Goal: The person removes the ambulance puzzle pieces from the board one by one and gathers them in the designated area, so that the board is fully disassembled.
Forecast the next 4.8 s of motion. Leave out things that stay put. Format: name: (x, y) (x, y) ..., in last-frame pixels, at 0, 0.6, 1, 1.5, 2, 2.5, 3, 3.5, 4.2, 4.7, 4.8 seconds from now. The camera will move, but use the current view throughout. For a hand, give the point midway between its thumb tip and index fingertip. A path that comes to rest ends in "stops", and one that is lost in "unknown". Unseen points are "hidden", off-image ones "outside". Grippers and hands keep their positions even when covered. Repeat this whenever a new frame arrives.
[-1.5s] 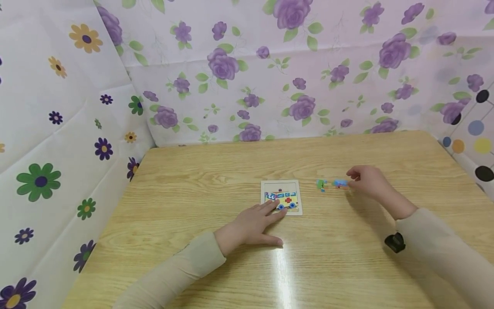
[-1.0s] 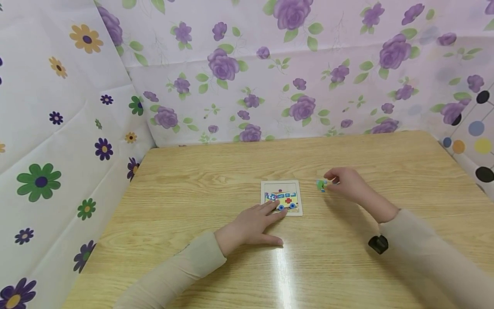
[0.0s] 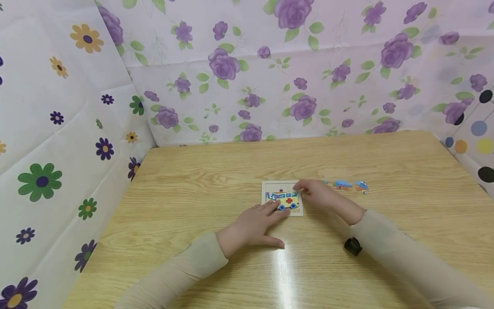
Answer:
puzzle piece with red cross and windows: (292, 197) (292, 197) (291, 197) (291, 197) (291, 196) (291, 196) (292, 195) (292, 194) (293, 189) (298, 190) (299, 191)

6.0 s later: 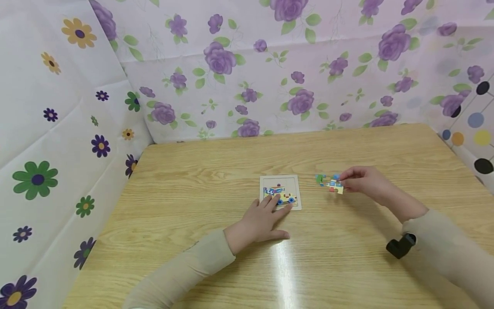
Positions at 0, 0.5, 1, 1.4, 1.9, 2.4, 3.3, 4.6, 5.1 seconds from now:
puzzle piece with red cross and windows: (335, 186) (352, 191) (363, 194) stops
right hand: (335, 180) (352, 183) (360, 185) (362, 188) (362, 189) (362, 188) (342, 179) (286, 183) (281, 186)

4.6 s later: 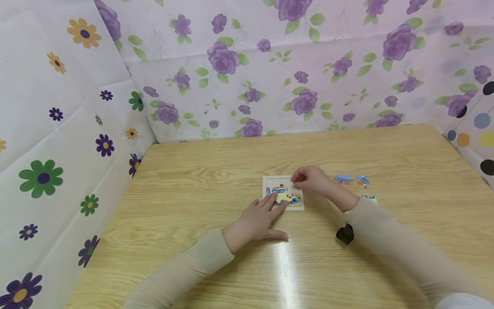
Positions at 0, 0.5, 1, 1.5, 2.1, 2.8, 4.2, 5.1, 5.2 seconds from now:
yellow puzzle piece with red siren: (282, 191) (282, 191) (281, 191) (282, 191) (282, 191) (293, 189) (338, 194) (349, 195) (348, 195)
right hand: (289, 183) (284, 186) (283, 187) (282, 185) (281, 184) (290, 179) (334, 184) (343, 186) (343, 186)

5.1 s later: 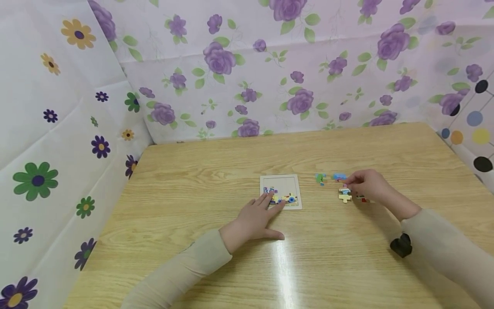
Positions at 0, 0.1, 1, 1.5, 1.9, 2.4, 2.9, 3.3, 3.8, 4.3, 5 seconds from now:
right hand: (340, 185) (339, 184) (340, 186) (336, 184) (328, 183) (317, 184) (293, 181) (280, 183) (273, 186) (270, 187) (268, 185)

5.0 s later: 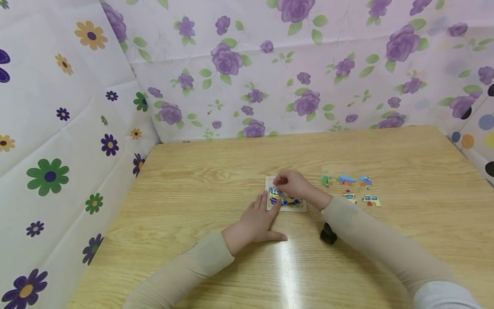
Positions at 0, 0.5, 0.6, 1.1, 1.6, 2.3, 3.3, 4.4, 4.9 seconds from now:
puzzle piece with blue windshield and driver: (274, 191) (274, 191) (274, 191) (277, 188) (291, 188) (317, 189) (332, 199) stops
right hand: (272, 185) (271, 185) (272, 185) (275, 180) (289, 180) (314, 181) (326, 189) (322, 187) (311, 185)

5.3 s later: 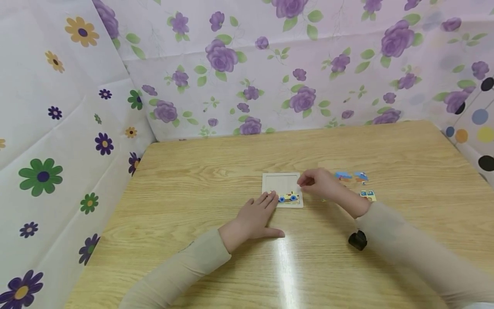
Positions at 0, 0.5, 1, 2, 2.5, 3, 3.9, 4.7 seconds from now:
puzzle piece with blue rear wheel: (294, 198) (294, 198) (293, 197) (293, 197) (294, 196) (302, 196) (334, 202) (359, 219)
right hand: (296, 186) (289, 193) (289, 193) (288, 189) (290, 190) (299, 189) (329, 194) (350, 209)

